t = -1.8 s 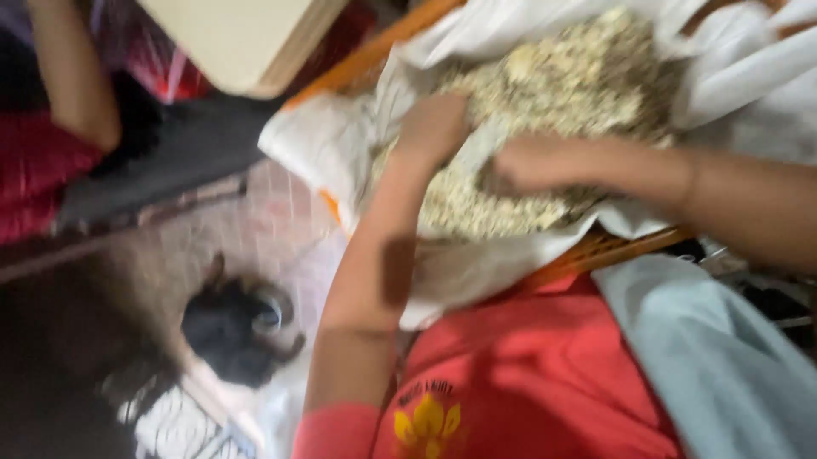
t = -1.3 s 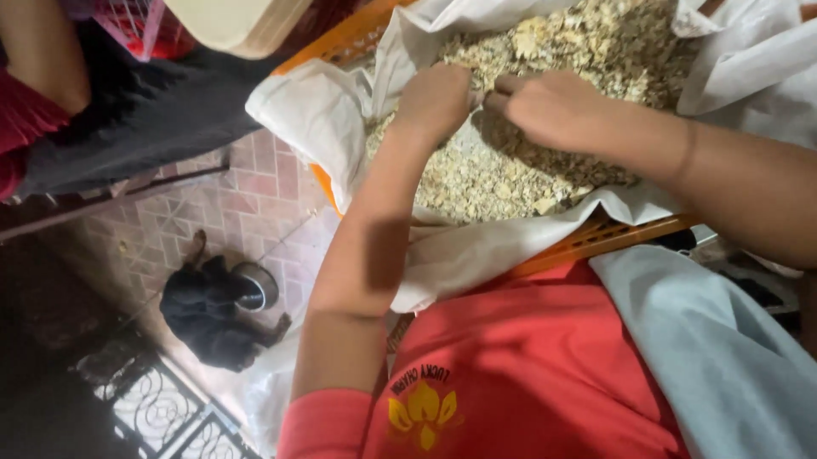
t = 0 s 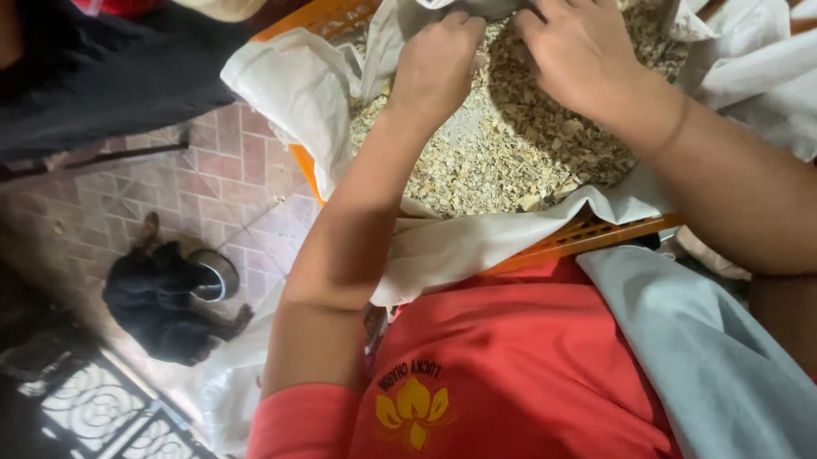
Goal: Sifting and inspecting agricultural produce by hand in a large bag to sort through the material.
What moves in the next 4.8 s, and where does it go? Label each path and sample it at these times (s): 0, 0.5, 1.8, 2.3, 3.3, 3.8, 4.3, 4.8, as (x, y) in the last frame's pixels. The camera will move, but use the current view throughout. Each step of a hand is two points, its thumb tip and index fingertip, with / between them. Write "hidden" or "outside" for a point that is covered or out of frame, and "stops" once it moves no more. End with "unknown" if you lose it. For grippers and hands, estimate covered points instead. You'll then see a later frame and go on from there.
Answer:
left hand: (463, 56)/(467, 48) (440, 74)/(463, 40) (433, 49)/(464, 34) (435, 51)/(463, 32) (449, 65)/(472, 43) (454, 71)/(473, 69) (476, 50)/(462, 60) (422, 61)/(451, 65)
right hand: (548, 42)/(535, 29) (547, 50)/(524, 32) (502, 129)/(499, 128) (568, 37)/(525, 22) (543, 43)/(507, 31) (537, 65)/(505, 48) (519, 49)/(530, 64) (514, 70)/(472, 76)

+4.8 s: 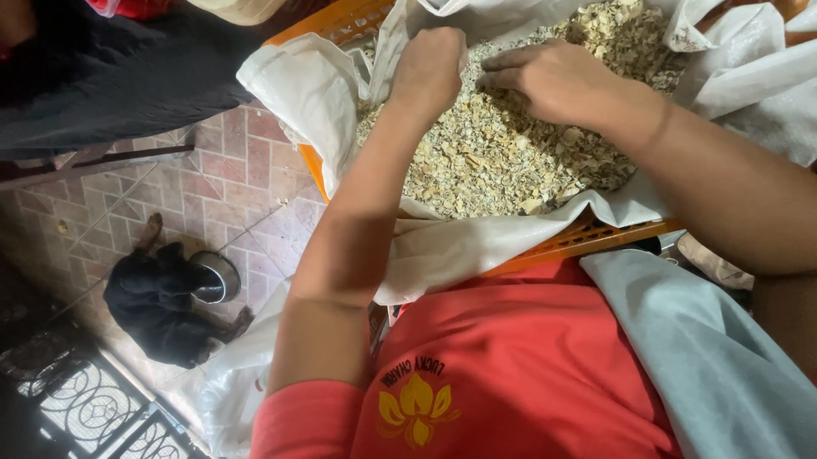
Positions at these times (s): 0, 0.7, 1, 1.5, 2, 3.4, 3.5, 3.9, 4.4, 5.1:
left hand: (429, 70)/(457, 74) (476, 92)/(485, 51) (468, 79)/(483, 56) (459, 70)/(475, 77) (498, 67)/(469, 75) (491, 96)/(464, 74) (493, 95)/(465, 75) (452, 65)/(473, 68) (463, 79)/(478, 65) (453, 73)/(472, 79)
right hand: (518, 80)/(478, 85) (518, 83)/(517, 60) (534, 85)/(515, 61) (548, 69)/(519, 56) (520, 52)/(518, 54) (497, 78)/(499, 60) (511, 73)/(496, 54) (512, 71)/(487, 42) (513, 81)/(495, 67) (536, 66)/(510, 52)

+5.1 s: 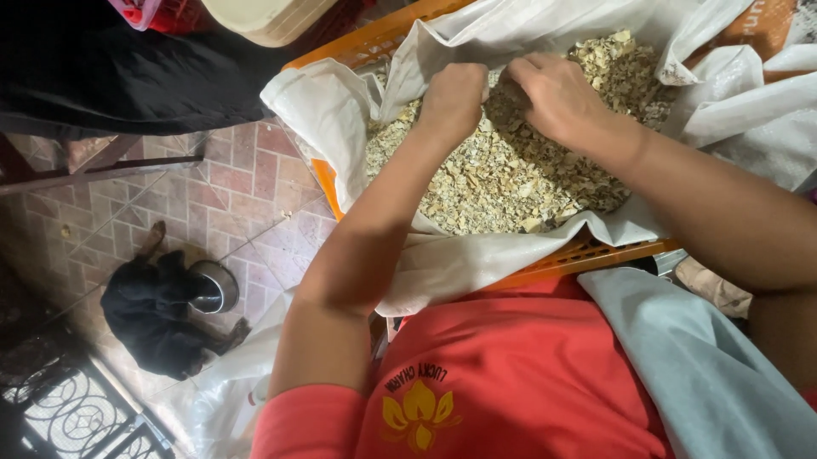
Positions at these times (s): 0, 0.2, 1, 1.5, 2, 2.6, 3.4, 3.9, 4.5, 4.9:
left hand: (459, 98)/(477, 105) (478, 100)/(481, 102) (464, 93)/(480, 99) (470, 107)/(479, 92) (469, 107)/(478, 110) (473, 101)/(476, 118) (467, 105)/(476, 114) (474, 101)/(476, 112) (465, 111)/(478, 92) (461, 109)/(477, 106)
right hand: (537, 95)/(513, 81) (521, 86)/(515, 81) (527, 96)/(490, 85) (523, 99)/(503, 98) (523, 105)/(504, 98) (527, 94)/(513, 81) (542, 88)/(518, 79) (506, 91)/(512, 92) (518, 101)/(512, 90) (537, 92)/(517, 90)

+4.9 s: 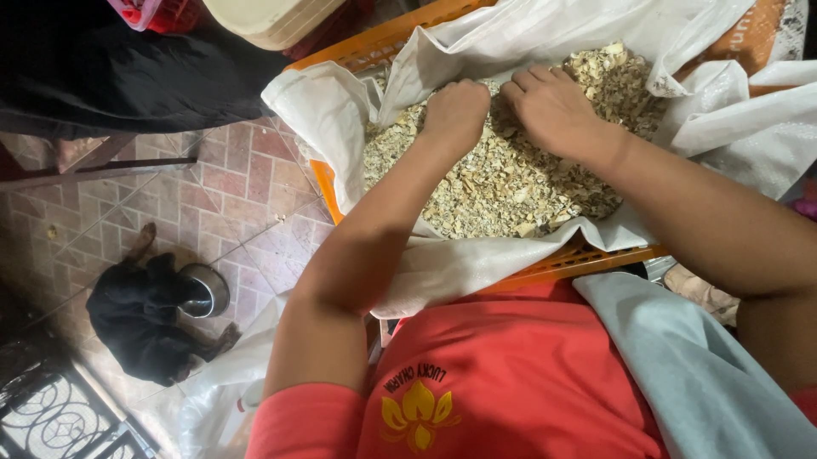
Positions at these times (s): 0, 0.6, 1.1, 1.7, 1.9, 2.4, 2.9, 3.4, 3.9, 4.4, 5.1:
left hand: (458, 115)/(473, 113) (471, 110)/(476, 110) (463, 113)/(475, 110) (466, 116)/(472, 125) (462, 114)/(471, 124) (463, 105)/(480, 104) (470, 99)/(479, 104) (472, 104)/(481, 109) (490, 99)/(472, 99) (468, 102)/(475, 103) (495, 98)/(472, 103)
right hand: (532, 99)/(513, 97) (510, 104)/(513, 111) (508, 105)/(510, 107) (536, 112)/(505, 101) (539, 109)/(506, 103) (536, 103)/(508, 92) (495, 96)/(506, 89) (524, 105)/(507, 89) (537, 82)/(523, 89) (494, 119)/(493, 102) (508, 87)/(511, 92)

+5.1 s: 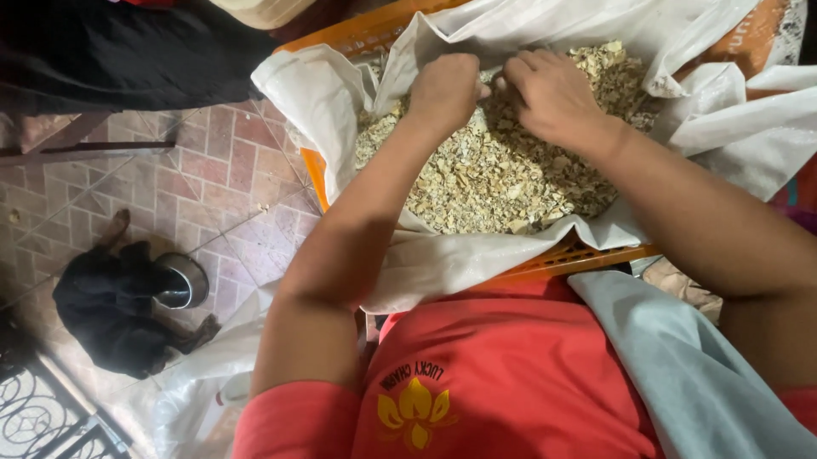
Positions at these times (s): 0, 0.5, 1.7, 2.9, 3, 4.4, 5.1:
left hand: (493, 93)/(470, 96) (490, 100)/(466, 88) (467, 98)/(477, 98) (483, 109)/(462, 104) (474, 98)/(461, 112) (485, 120)/(470, 100) (486, 115)/(472, 114)
right hand: (508, 82)/(511, 87) (518, 84)/(511, 84) (515, 100)/(505, 90) (496, 90)/(507, 90) (492, 88)/(498, 88) (488, 112)/(500, 104) (519, 113)/(500, 91)

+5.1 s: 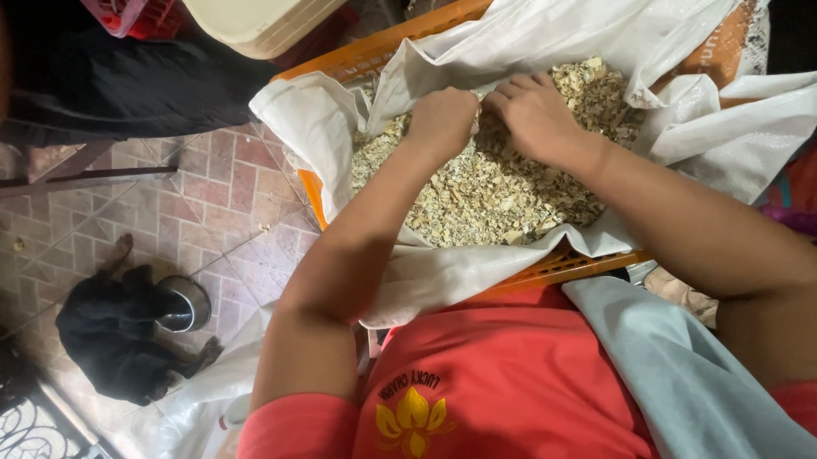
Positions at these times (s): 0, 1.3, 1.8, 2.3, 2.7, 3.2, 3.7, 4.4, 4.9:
left hand: (475, 130)/(462, 130) (451, 121)/(454, 109) (456, 135)/(458, 137) (457, 137)/(461, 136) (472, 137)/(464, 136) (464, 138)/(463, 141) (459, 131)/(460, 131) (457, 130)/(458, 133) (456, 134)/(455, 140)
right hand: (508, 127)/(488, 106) (506, 138)/(495, 123) (482, 145)/(489, 122) (484, 141)/(489, 127) (479, 149)/(487, 127) (481, 139)/(488, 129) (484, 137)/(494, 134) (488, 143)/(489, 130) (485, 143)/(488, 124)

